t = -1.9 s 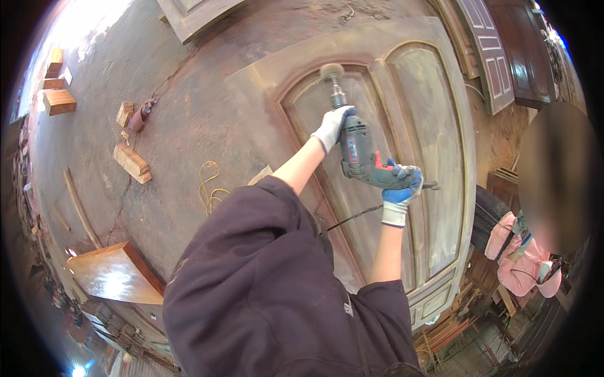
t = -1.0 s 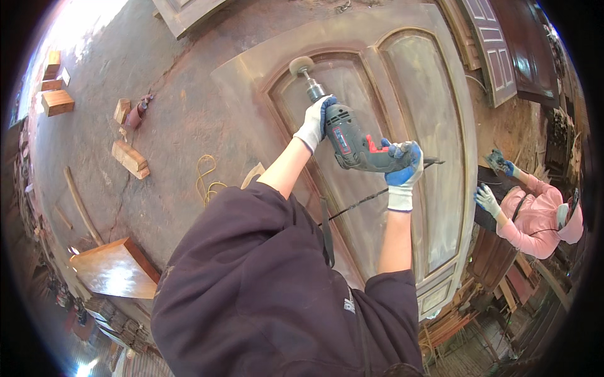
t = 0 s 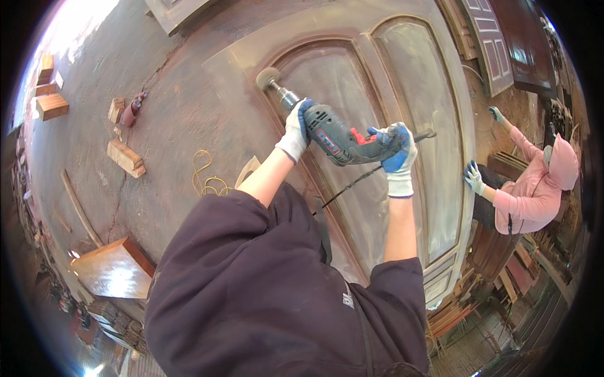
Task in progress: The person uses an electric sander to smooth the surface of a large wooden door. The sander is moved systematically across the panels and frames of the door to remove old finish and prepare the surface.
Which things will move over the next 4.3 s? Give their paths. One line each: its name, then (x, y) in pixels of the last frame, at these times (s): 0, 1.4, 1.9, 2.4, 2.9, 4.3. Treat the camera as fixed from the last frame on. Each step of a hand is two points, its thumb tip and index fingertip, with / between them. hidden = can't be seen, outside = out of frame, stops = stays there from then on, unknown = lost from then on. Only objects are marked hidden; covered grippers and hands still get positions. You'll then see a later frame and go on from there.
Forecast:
gray electric drill with sanding wheel: (330, 134) (333, 129) (333, 130) (349, 129) (342, 159) (311, 122)
left hand: (307, 97)/(314, 101) (313, 92)/(320, 98) (314, 94)/(321, 98) (361, 91)/(359, 95) (365, 129)/(360, 136) (342, 100)/(333, 104)
right hand: (406, 127)/(394, 130) (405, 130)/(395, 132) (404, 134)/(394, 140) (399, 174)/(387, 173) (358, 211)/(350, 208) (322, 177)/(313, 173)

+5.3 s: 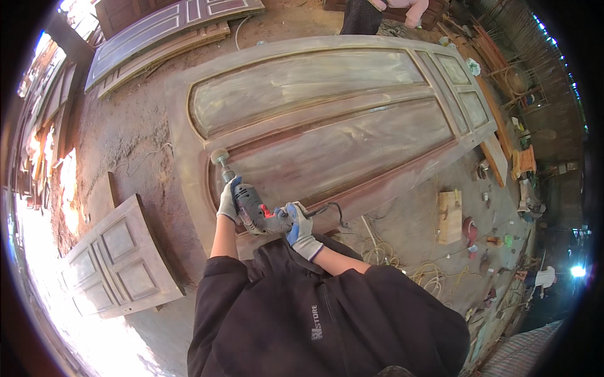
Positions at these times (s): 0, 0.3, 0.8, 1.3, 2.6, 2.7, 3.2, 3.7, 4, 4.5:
gray electric drill with sanding wheel: (251, 206) (270, 199) (356, 170) (312, 186) (295, 189) (319, 183) (406, 151) (370, 160) (403, 151) (369, 161)
left hand: (239, 178)/(245, 184) (259, 170)/(263, 175) (346, 143)/(346, 150) (292, 160)/(295, 165) (276, 163)/(281, 169) (301, 157)/(305, 163) (394, 128)/(391, 134) (346, 138)/(350, 145) (384, 128)/(384, 135) (346, 140)/(349, 145)
right hand: (289, 205)/(288, 211) (315, 201)/(312, 207) (398, 178)/(392, 183) (355, 182)/(352, 188) (337, 187)/(335, 193) (362, 183)/(359, 189) (439, 155)/(437, 158) (402, 155)/(403, 158) (433, 150)/(431, 153) (403, 161)/(402, 164)

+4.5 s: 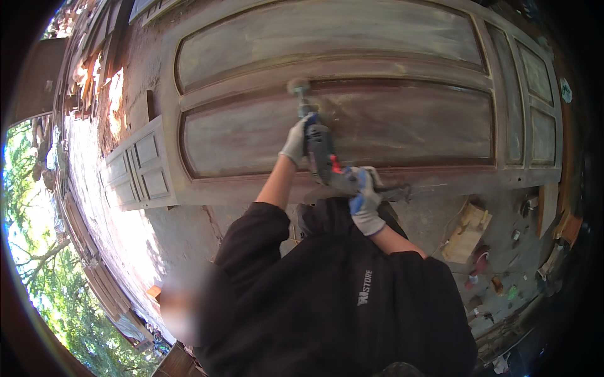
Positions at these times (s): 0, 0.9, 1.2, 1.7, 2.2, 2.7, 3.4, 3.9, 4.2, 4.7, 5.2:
gray electric drill with sanding wheel: (320, 151) (478, 152) (438, 148) (478, 152) (478, 151) (492, 153) (470, 150) (452, 148) (434, 150) (440, 150) (357, 160)
left hand: (312, 114)/(317, 119) (470, 117)/(467, 124) (417, 111)/(420, 119) (467, 117)/(464, 121) (467, 117)/(466, 123) (491, 121)/(483, 126) (460, 118)/(458, 124) (441, 114)/(440, 120) (417, 113)/(417, 119) (435, 114)/(430, 120) (350, 120)/(351, 126)
right hand: (361, 170)/(357, 173) (509, 175)/(505, 177) (476, 162)/(473, 167) (510, 174)/(506, 177) (512, 173)/(507, 175) (521, 180)/(517, 180) (504, 174)/(501, 177) (487, 170)/(483, 174) (470, 167)/(467, 171) (478, 174)/(473, 177) (406, 178)/(402, 182)

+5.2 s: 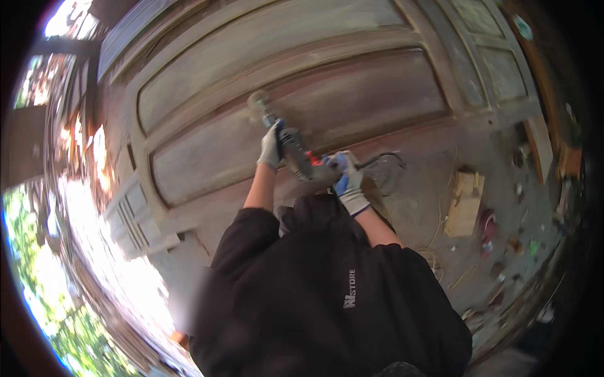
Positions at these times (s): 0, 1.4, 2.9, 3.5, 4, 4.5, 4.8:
gray electric drill with sanding wheel: (293, 153) (394, 87) (391, 72) (408, 127) (394, 99) stops
left hand: (281, 120)/(286, 125) (412, 76)/(406, 82) (409, 61)/(404, 68) (434, 113)/(421, 114) (419, 88)/(407, 89) (414, 79)/(406, 83) (417, 82)/(408, 87)
right hand: (341, 154)/(339, 159) (398, 119)/(399, 115) (392, 101)/(394, 99) (407, 168)/(409, 161) (394, 141)/(393, 135) (392, 132)/(390, 127) (393, 134)/(394, 128)

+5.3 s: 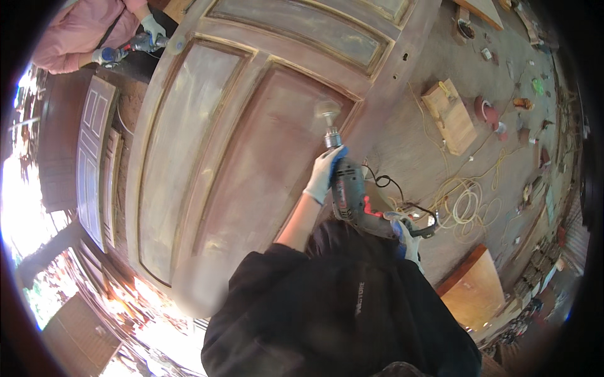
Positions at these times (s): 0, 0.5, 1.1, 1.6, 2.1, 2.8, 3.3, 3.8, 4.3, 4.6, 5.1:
gray electric drill with sanding wheel: (349, 191) (370, 157) (417, 116) (311, 29) (295, 26) (293, 24) (293, 25) (292, 25) (293, 22) (307, 28) (313, 28)
left hand: (341, 147)/(343, 151) (329, 145)/(332, 144) (382, 132)/(376, 129) (272, 47)/(278, 45) (263, 49)/(267, 48) (260, 48)/(264, 47) (260, 49)/(264, 48) (260, 48)/(264, 47) (261, 44)/(265, 45) (279, 56)/(282, 54) (284, 55)/(287, 53)
right hand: (394, 219)/(390, 216) (429, 132)/(423, 123) (417, 40)/(401, 45) outside outside outside outside outside outside outside outside

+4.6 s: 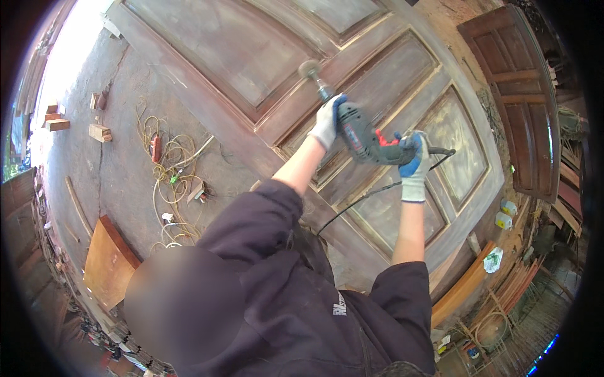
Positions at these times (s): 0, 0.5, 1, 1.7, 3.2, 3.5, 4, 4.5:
gray electric drill with sanding wheel: (359, 132) (356, 138) (313, 177) (312, 181) (359, 129) (344, 146) (306, 150) (266, 99)
left hand: (338, 96)/(341, 100) (336, 100)/(340, 105) (297, 140)/(300, 141) (293, 146)/(296, 145) (349, 89)/(349, 94) (337, 104)/(337, 106) (326, 112)/(323, 116) (298, 71)/(294, 76)
right hand: (415, 134)/(412, 136) (415, 139)/(411, 141) (376, 177)/(373, 179) (371, 185)/(368, 184) (415, 144)/(409, 150) (397, 165)/(393, 167) (336, 206)/(329, 199) (289, 149)/(281, 147)

